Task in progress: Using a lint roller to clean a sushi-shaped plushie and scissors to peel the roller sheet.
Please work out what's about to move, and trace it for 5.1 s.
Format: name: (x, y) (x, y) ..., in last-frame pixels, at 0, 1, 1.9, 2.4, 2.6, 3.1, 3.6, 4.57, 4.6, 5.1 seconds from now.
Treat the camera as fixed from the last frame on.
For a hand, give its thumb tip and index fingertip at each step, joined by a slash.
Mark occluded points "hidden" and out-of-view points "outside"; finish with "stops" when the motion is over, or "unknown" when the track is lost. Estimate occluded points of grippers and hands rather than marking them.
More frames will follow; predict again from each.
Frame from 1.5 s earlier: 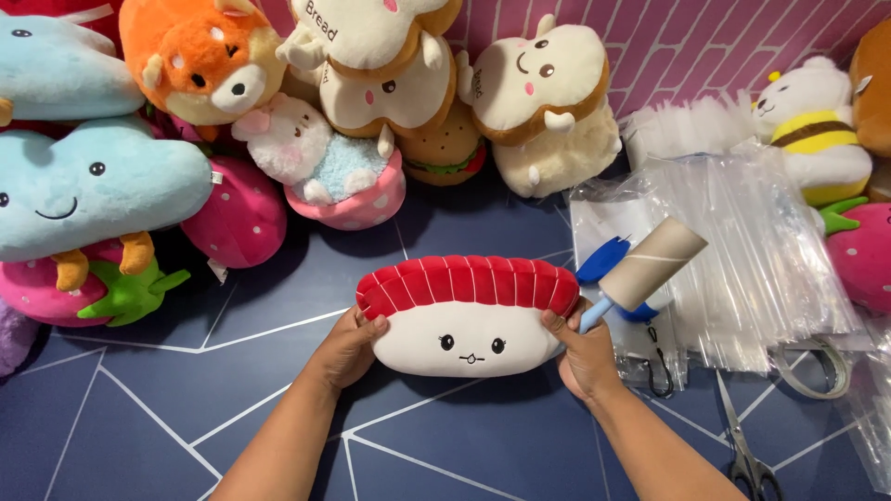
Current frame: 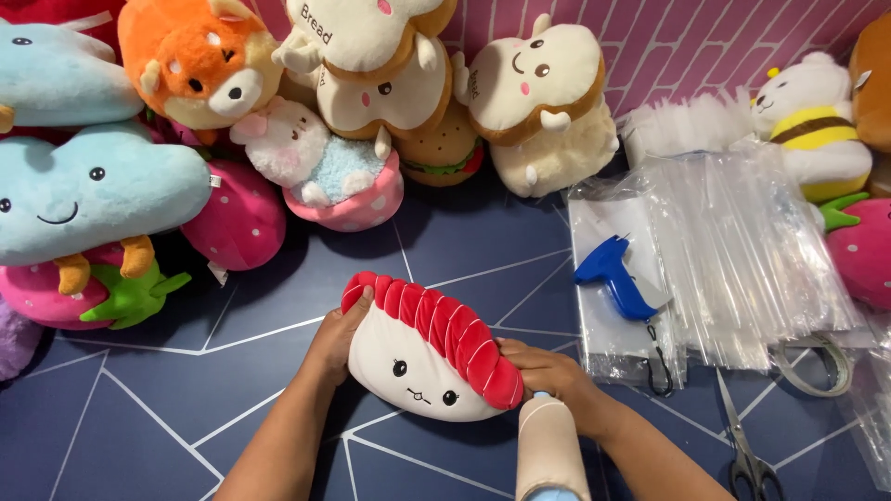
red and white sushi plushie: (432, 348) (455, 315) (438, 331) (458, 317) (454, 313) (439, 299) (433, 289) stops
lint roller with blue handle: (548, 448) (607, 274) (599, 326) (602, 277) (586, 264) (515, 293) (467, 304) (505, 271) (514, 266) (444, 329)
left hand: (372, 286)/(379, 321) (394, 321)/(398, 293) (367, 292)/(378, 290) (405, 327)/(402, 296) (402, 316)/(401, 291) (388, 315)/(392, 285) (389, 315)/(387, 287) (405, 318)/(402, 287) (408, 316)/(403, 288) (399, 310)/(400, 288)
right hand: (507, 415)/(482, 387) (534, 313)/(556, 330) (509, 346)/(532, 344) (534, 318)/(559, 334) (537, 314)/(561, 330) (522, 350)/(529, 327) (507, 356)/(504, 329) (524, 332)/(533, 311) (529, 327)/(541, 307) (481, 374)/(482, 348)

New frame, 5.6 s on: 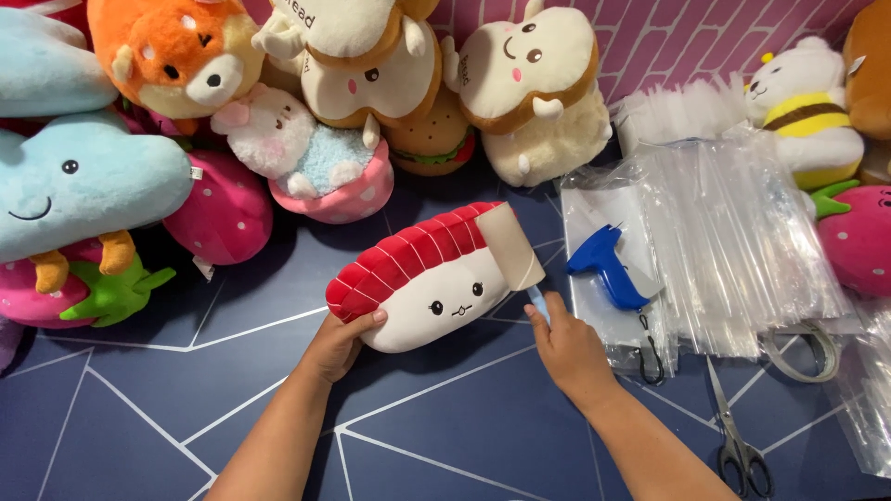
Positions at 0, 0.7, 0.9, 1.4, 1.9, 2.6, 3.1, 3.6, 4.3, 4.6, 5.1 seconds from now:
lint roller with blue handle: (514, 255) (427, 333) (427, 334) (498, 264) (440, 314) (409, 350) (507, 263) (524, 255) (500, 270) (448, 313) (495, 270)
left hand: (392, 306)/(391, 281) (382, 317)/(390, 288) (381, 317)/(389, 289) (392, 317)/(390, 284) (351, 296)/(380, 279) (351, 286)/(392, 277) (359, 286)/(391, 284) (367, 290)/(390, 283) (371, 302)/(385, 282) (371, 304)/(386, 286) (348, 305)/(361, 279)
right hand: (528, 310)/(541, 311) (474, 379)/(478, 361) (477, 378)/(480, 360) (519, 321)/(534, 320) (477, 367)/(490, 359) (461, 388)/(468, 369) (522, 321)/(537, 322) (532, 313)/(549, 315) (513, 334)/(532, 331) (479, 369)/(496, 363) (511, 332)/(525, 332)

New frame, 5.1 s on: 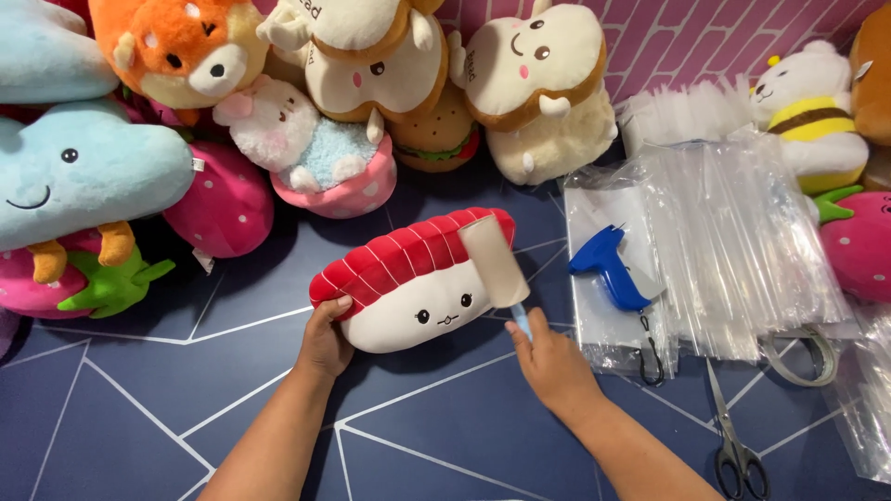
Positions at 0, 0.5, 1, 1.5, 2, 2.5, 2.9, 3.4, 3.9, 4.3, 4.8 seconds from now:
red and white sushi plushie: (415, 281) (430, 299) (461, 284) (455, 283) (422, 276) (437, 282) (434, 289) (435, 283) (434, 290) (442, 292) (442, 292)
lint roller with blue handle: (497, 269) (558, 245) (607, 242) (601, 240) (535, 251) (437, 317) (527, 250) (431, 330) (506, 262) (471, 293) (454, 302)
left hand: (348, 302)/(363, 275) (358, 313)/(371, 280) (401, 333)/(405, 307) (364, 290)/(364, 260) (370, 296)/(350, 265) (385, 314)/(373, 263) (389, 327)/(379, 266) (373, 314)/(372, 264) (383, 324)/(375, 270) (387, 333)/(378, 276) (391, 334)/(384, 277)
right hand: (512, 331)/(526, 332) (519, 298)/(533, 309) (583, 274)/(554, 282) (536, 297)/(559, 304) (522, 304)/(534, 307) (475, 359)/(478, 334) (536, 306)/(543, 306) (477, 364)/(484, 353) (521, 315)/(538, 324) (502, 339)/(509, 323) (489, 351)/(496, 343)

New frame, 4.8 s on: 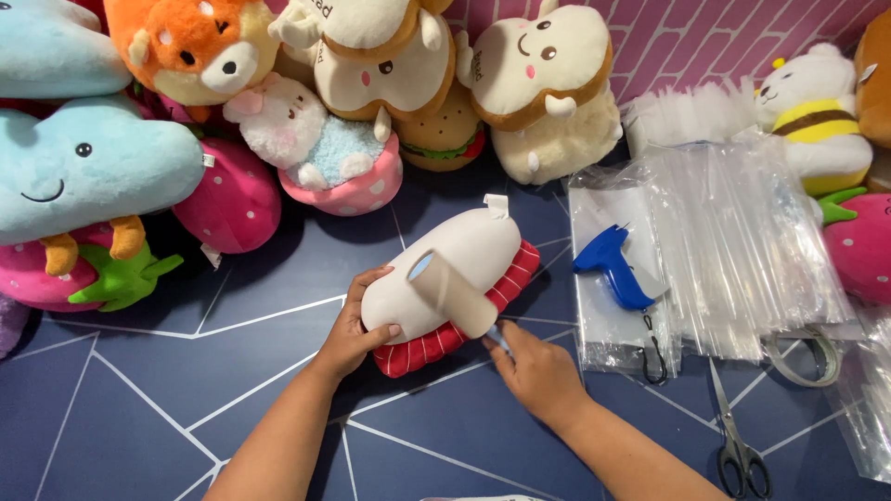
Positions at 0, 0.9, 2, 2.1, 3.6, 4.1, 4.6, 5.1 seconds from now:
lint roller with blue handle: (458, 299) (437, 320) (489, 278) (457, 305) (412, 360) (524, 252) (452, 314) (504, 265)
left hand: (396, 330)/(389, 274) (380, 331)/(387, 266) (369, 293)/(383, 261) (368, 292)/(382, 262) (369, 297)/(383, 268) (390, 316)/(398, 285) (389, 318)/(398, 283) (417, 337)/(377, 257)
right hand: (493, 348)/(500, 340) (477, 363)/(481, 344) (504, 333)/(522, 336) (487, 355)/(503, 354) (462, 391)/(481, 382) (536, 309)/(555, 315) (490, 357)/(497, 337) (518, 319)/(539, 324)

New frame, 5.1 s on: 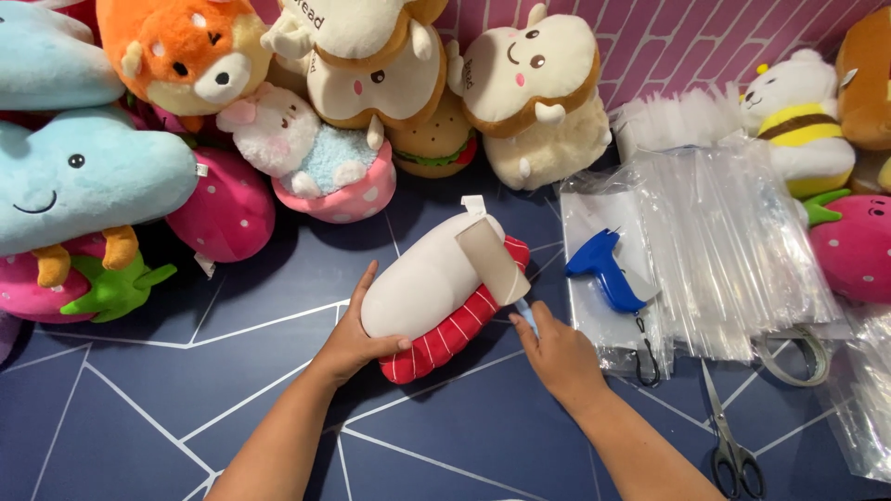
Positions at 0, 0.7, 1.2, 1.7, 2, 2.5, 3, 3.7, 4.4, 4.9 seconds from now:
red and white sushi plushie: (440, 295) (436, 279) (443, 290) (445, 286) (443, 298) (444, 287) (443, 296) (443, 292) (442, 280) (459, 293)
lint roller with blue handle: (497, 269) (442, 335) (531, 251) (438, 343) (529, 253) (420, 364) (532, 254) (463, 312) (522, 277) (497, 311)
left hand: (411, 341)/(371, 263) (403, 351)/(381, 275) (406, 363)/(390, 276) (410, 362)/(391, 270) (412, 363)/(401, 281) (407, 358)/(390, 276) (411, 362)/(397, 280) (406, 363)/(392, 277) (422, 348)/(400, 292) (449, 356)/(444, 320)
right hand: (512, 322)/(532, 327) (481, 370)/(484, 343) (544, 307)/(559, 316) (486, 375)/(504, 374) (545, 306)/(563, 328) (472, 389)/(486, 385) (542, 305)/(561, 323) (497, 356)/(515, 358) (501, 328)/(514, 335) (475, 369)/(492, 352)

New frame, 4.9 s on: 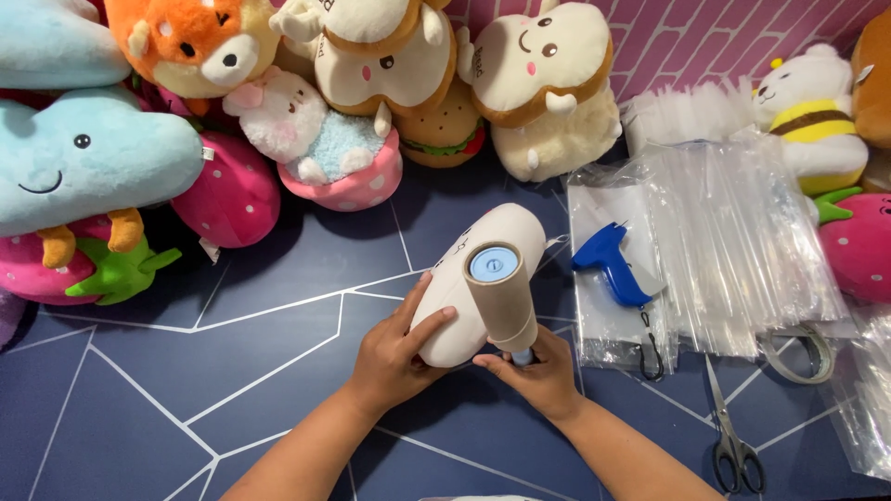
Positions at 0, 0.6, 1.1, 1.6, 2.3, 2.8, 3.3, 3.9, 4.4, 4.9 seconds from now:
red and white sushi plushie: (465, 284) (468, 281) (470, 279) (477, 272) (468, 281) (477, 277) (473, 280) (478, 273) (442, 260) (438, 265)
lint roller with blue handle: (503, 303) (526, 285) (539, 292) (487, 317) (526, 278) (487, 298) (495, 295) (476, 305) (541, 239) (534, 263)
left hand: (454, 347)/(450, 310) (444, 351)/(441, 305) (441, 349)/(439, 305) (453, 349)/(443, 307) (446, 353)/(441, 307) (448, 354)/(445, 306) (450, 354)/(443, 306) (471, 354)/(475, 339) (414, 313)/(416, 310) (395, 304)/(399, 303)
right hand: (479, 361)/(497, 345) (496, 330)/(507, 335) (506, 331)/(507, 334) (480, 360)/(496, 327) (512, 325)/(526, 345) (473, 346)/(502, 333) (490, 346)/(508, 349) (479, 356)/(489, 354) (544, 291)/(557, 278) (541, 319)/(559, 290)

